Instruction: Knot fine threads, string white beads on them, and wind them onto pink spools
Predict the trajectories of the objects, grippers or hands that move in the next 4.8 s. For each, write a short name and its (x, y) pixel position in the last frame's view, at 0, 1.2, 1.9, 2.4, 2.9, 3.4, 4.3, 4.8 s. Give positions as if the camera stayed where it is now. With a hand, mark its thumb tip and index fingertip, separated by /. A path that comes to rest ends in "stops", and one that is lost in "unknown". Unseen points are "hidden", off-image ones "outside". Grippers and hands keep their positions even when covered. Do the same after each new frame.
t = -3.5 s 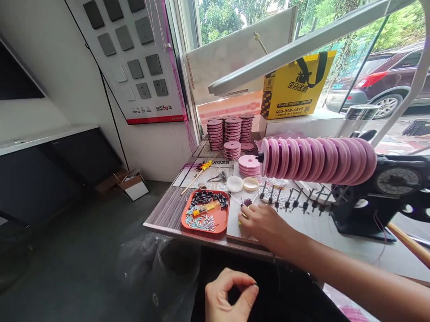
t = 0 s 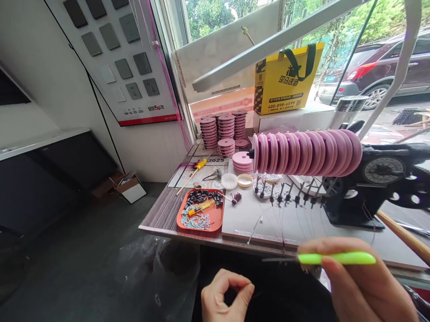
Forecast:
green-handled needle tool: (321, 259) (254, 214) stops
fine thread with small dark fitting: (253, 284) (241, 284) (248, 278) (250, 283) (249, 283) (251, 284) (255, 288) (260, 285)
left hand: (249, 282)/(248, 290) (237, 270)/(235, 273) (247, 279)/(247, 284) (249, 280)/(247, 289) (247, 280)/(246, 291) (250, 282)/(249, 291) (254, 283)/(249, 299) (253, 283)/(249, 299)
right hand: (325, 258)/(311, 253) (248, 288)/(247, 293) (250, 289)/(253, 300) (251, 290)/(255, 301) (251, 289)/(252, 297) (253, 285)/(253, 297) (261, 286)/(267, 297) (263, 264)/(268, 287)

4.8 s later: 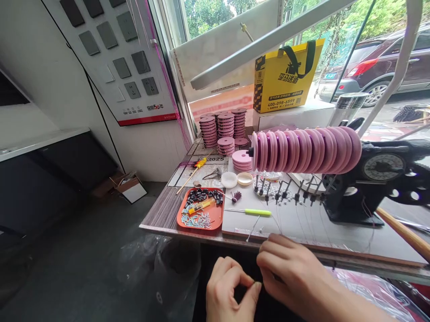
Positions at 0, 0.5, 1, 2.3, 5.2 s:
fine thread with small dark fitting: (260, 283) (254, 277) (260, 280) (232, 283) (233, 269)
left hand: (253, 280)/(250, 296) (257, 274)/(248, 293) (261, 280)/(255, 288) (227, 268)/(231, 283) (234, 267)/(217, 266)
right hand: (263, 262)/(268, 284) (252, 273)/(260, 289) (254, 253)/(261, 266) (245, 283)/(250, 294) (247, 289)/(253, 302)

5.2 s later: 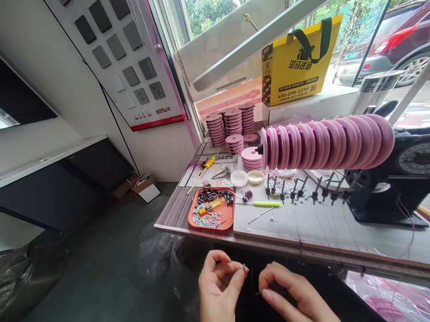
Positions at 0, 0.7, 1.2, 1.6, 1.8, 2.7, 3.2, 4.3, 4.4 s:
fine thread with small dark fitting: (246, 269) (253, 275) (257, 277) (265, 279) (266, 275) (264, 232) (266, 232) (282, 230) (282, 228)
right hand: (260, 291)/(268, 303) (260, 272)/(268, 288) (258, 272)/(262, 286) (262, 270)/(268, 283) (266, 266)/(273, 278) (274, 229)/(284, 237) (280, 228)/(291, 238) (339, 227)/(334, 237) (339, 228)/(337, 238)

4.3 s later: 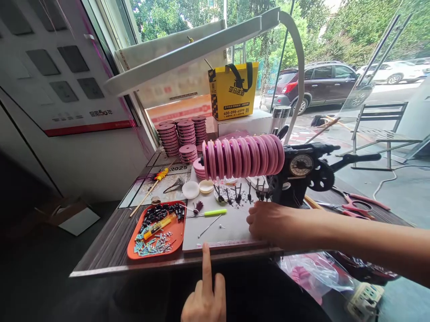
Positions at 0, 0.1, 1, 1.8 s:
fine thread with small dark fitting: (230, 243) (229, 242) (209, 281) (217, 289)
right hand: (268, 230)/(266, 239) (269, 231)/(268, 240) (220, 272)/(217, 275) (214, 284)/(222, 297)

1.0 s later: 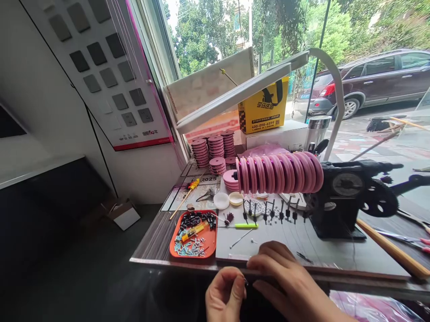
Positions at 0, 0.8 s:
fine thread with small dark fitting: (246, 284) (254, 292)
right hand: (256, 278)/(253, 280) (251, 287)/(259, 301)

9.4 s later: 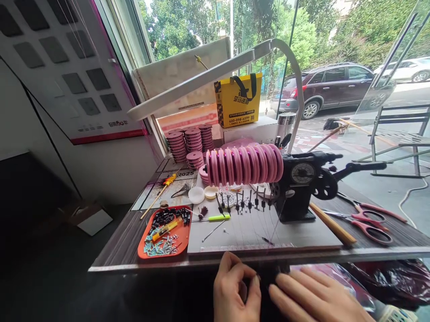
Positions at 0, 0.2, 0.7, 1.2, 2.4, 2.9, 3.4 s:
fine thread with small dark fitting: (259, 276) (253, 273) (247, 255) (249, 268) (254, 262) (252, 261) (250, 252)
left hand: (257, 277)/(259, 290) (247, 269)/(252, 283) (238, 266)/(252, 267) (253, 271)/(250, 276) (260, 259)/(255, 273) (257, 258)/(257, 271) (244, 260)/(256, 261)
right hand: (290, 294)/(274, 297) (244, 260)/(248, 271) (235, 238)/(237, 245) (264, 280)/(258, 291) (253, 251)/(258, 260) (250, 254)/(255, 256) (249, 234)/(256, 237)

